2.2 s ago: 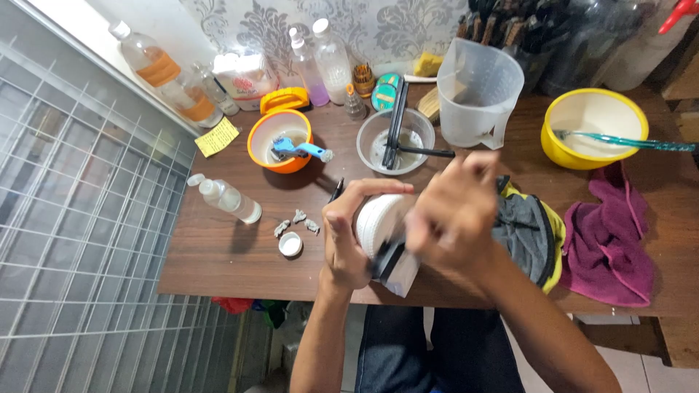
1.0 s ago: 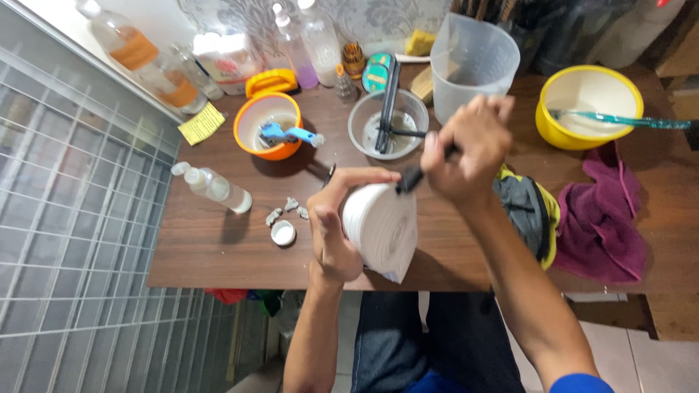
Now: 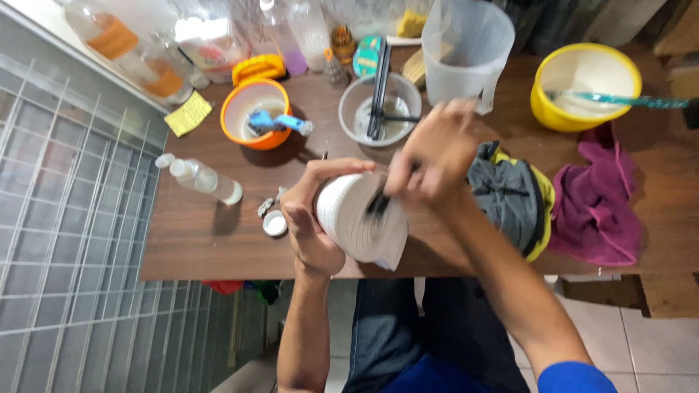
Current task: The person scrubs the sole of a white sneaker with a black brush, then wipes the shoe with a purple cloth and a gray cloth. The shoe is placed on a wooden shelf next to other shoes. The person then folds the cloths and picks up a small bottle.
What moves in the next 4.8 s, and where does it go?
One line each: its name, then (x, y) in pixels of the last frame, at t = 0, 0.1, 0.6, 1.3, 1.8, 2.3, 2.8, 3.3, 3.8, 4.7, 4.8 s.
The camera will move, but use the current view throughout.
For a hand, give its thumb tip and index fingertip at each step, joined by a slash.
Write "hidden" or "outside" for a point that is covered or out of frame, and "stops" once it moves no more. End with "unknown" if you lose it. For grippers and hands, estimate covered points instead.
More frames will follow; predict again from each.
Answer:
black scrubbing brush: (416, 167) (431, 145) (421, 147) (409, 177) (431, 139) (420, 166) (410, 206) (429, 189) (437, 190) (431, 199) (415, 227)
left hand: (281, 208)/(365, 169) (284, 212)/(367, 169) (281, 205)/(363, 167) (282, 196)/(362, 160) (277, 196)/(360, 161) (269, 191)/(355, 159) (271, 188)/(359, 162) (282, 193)/(366, 163) (277, 199)/(355, 164) (272, 198)/(351, 165) (275, 199)/(358, 168)
right hand: (387, 181)/(408, 187) (411, 136)/(426, 153) (372, 210)/(389, 217) (386, 163)/(400, 169) (392, 142)/(412, 152) (366, 226)/(392, 228) (374, 218)/(398, 225) (386, 209)/(411, 209) (410, 184)/(425, 198) (410, 188)/(430, 219) (401, 220)/(414, 232)

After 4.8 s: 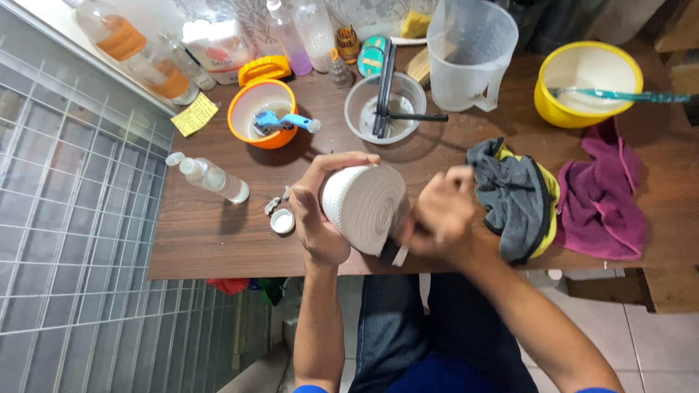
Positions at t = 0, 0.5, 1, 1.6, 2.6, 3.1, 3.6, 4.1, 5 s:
white sneaker: (365, 212) (363, 212) (365, 212) (359, 214) (371, 210) (366, 242) (336, 313) (339, 322) (339, 321)
black scrubbing brush: (422, 222) (434, 202) (450, 174) (446, 179) (422, 228) (438, 198) (400, 246) (377, 274) (366, 265)
left hand: (290, 189)/(368, 161) (291, 190)/(365, 159) (297, 194)/(365, 159) (297, 199)/(361, 163) (327, 193)/(375, 157) (316, 242)/(367, 193) outside/(312, 299) (396, 375)/(311, 354) (376, 374)/(294, 374)
right hand: (408, 214)/(421, 227) (424, 185)/(426, 193) (430, 166)/(441, 183) (431, 174)/(443, 191) (413, 213)/(420, 227) (423, 184)/(434, 205) (383, 225)/(397, 250) (361, 256)/(371, 282) (344, 260)/(353, 278)

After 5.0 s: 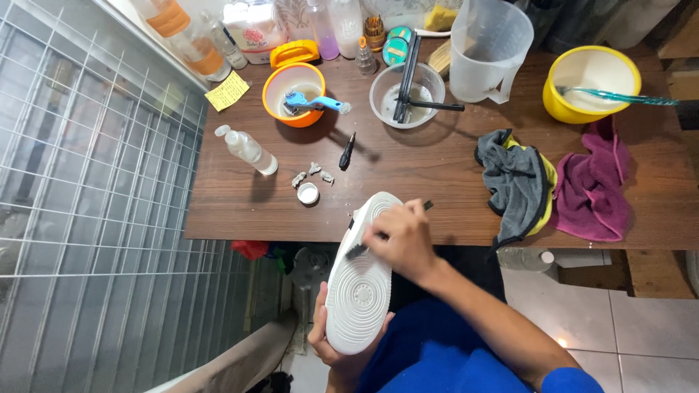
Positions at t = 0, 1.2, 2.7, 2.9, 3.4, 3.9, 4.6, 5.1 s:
white sneaker: (364, 274) (368, 229) (398, 149) (401, 150) (394, 150) (384, 171) (398, 174) (404, 181)
black scrubbing brush: (388, 230) (521, 123) (549, 98) stops
purple cloth: (591, 187) (591, 187) (425, 161) (423, 171) (422, 162) (397, 138) (405, 154) (410, 163)
left hand: (391, 318)/(327, 311) (395, 272)/(324, 232) (384, 145)/(391, 118) (381, 140)/(390, 113) (373, 142)/(384, 113) (374, 159)/(381, 132) (390, 168)/(399, 155) (399, 180)/(413, 157)
right hand: (367, 226)/(375, 242) (502, 111)/(512, 118) (425, 201)/(411, 164) (413, 198)/(410, 180) (406, 199)/(404, 172) (399, 201)/(399, 159) (413, 172)/(395, 149) (448, 181)/(406, 181)

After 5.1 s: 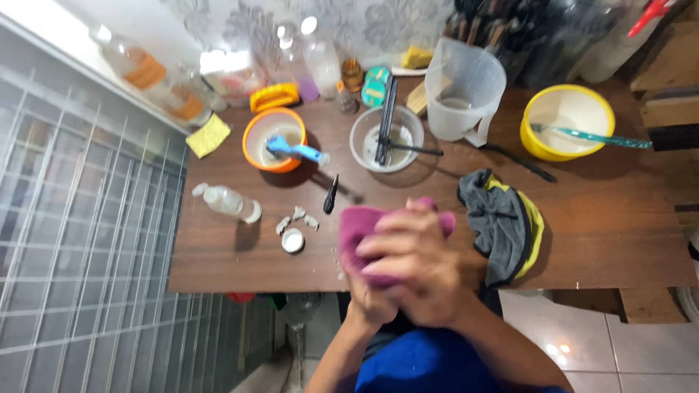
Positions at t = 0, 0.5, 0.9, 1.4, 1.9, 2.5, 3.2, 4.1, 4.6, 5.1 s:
white sneaker: (378, 254) (385, 264) (374, 264) (362, 275) (362, 262) (361, 248) (355, 325) (374, 278) (402, 294) (389, 281)
purple cloth: (382, 238) (409, 240) (398, 221) (390, 228) (393, 231) (404, 225) (369, 240) (404, 284) (435, 204) (419, 213)
left hand: (373, 251)/(388, 220) (367, 263)/(381, 242) (341, 274)/(366, 250) (324, 284)/(348, 261) (332, 264)/(353, 240) (316, 259)/(338, 235) (328, 363)/(332, 312) (399, 359)/(372, 293) (394, 352)/(405, 302) (368, 324)/(392, 296)
right hand: (417, 272)/(379, 260) (409, 292)/(379, 264) (416, 247)/(393, 230) (396, 272)/(379, 243) (399, 285)/(383, 242) (398, 264)/(395, 267) (390, 289)/(371, 271) (410, 243)/(379, 258) (414, 243)/(415, 244) (412, 239)/(417, 203)

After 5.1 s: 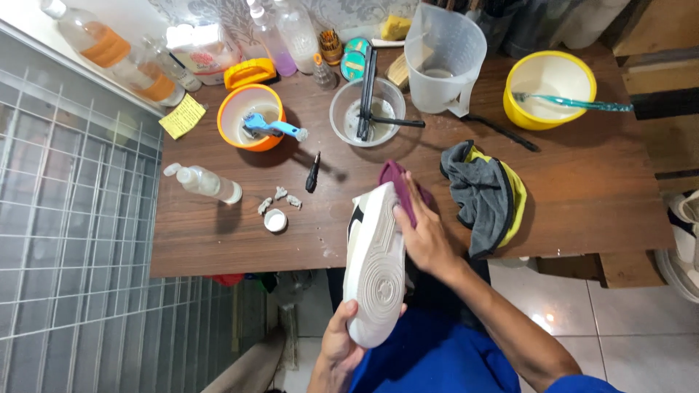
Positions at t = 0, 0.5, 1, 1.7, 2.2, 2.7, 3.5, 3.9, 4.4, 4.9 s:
white sneaker: (375, 263) (363, 266) (357, 264) (354, 263) (350, 258) (350, 251) (345, 252) (345, 246) (342, 223) (337, 219)
purple cloth: (404, 194) (401, 213) (380, 241) (355, 232) (360, 225) (402, 178) (383, 204) (393, 227) (390, 223) (379, 206)
left hand: (354, 306)/(379, 279) (347, 304)/(370, 276) (334, 304)/(360, 278) (323, 298)/(347, 277) (320, 291)/(346, 271) (315, 281)/(347, 261) (369, 304)/(303, 260) (350, 277)/(315, 243) (316, 272)/(341, 245) (299, 265)/(338, 243)
right hand: (397, 219)/(402, 184) (379, 245)/(384, 205) (370, 262)/(367, 248) (351, 287)/(329, 247) (371, 262)/(352, 240) (409, 193)/(385, 174) (395, 269)/(370, 232) (397, 264)/(382, 221) (388, 250)/(384, 214) (395, 243)/(378, 203)

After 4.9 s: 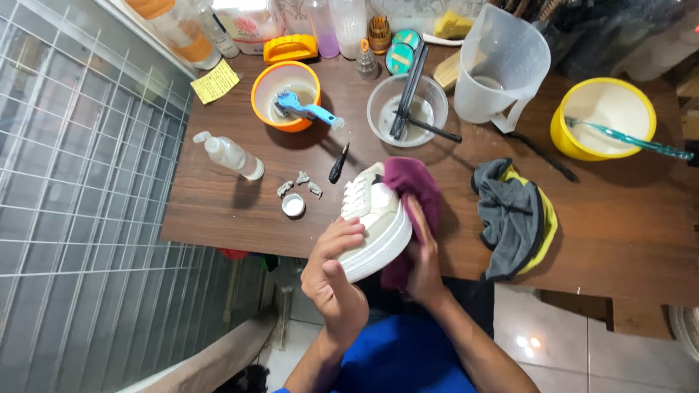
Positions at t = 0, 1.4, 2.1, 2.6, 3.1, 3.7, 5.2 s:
white sneaker: (371, 223) (353, 219) (362, 205) (331, 212) (335, 227) (344, 261) (408, 220)
purple cloth: (411, 213) (396, 208) (394, 195) (396, 215) (419, 211) (502, 236) (502, 236)
gray and yellow cloth: (513, 217) (513, 217) (513, 217) (513, 217) (513, 217) (569, 229) (421, 232)
left hand: (328, 265)/(366, 245) (339, 240)/(322, 208) (348, 224)/(379, 188) (346, 189)/(291, 166) (304, 192)/(269, 180) (277, 228)/(274, 206) (392, 225)/(401, 172)
right hand: (420, 254)/(408, 208) (396, 197)/(389, 191) (367, 274)/(353, 225) (365, 250)/(375, 201) (446, 227)/(440, 219) (631, 232)/(626, 208) (403, 235)/(402, 216)

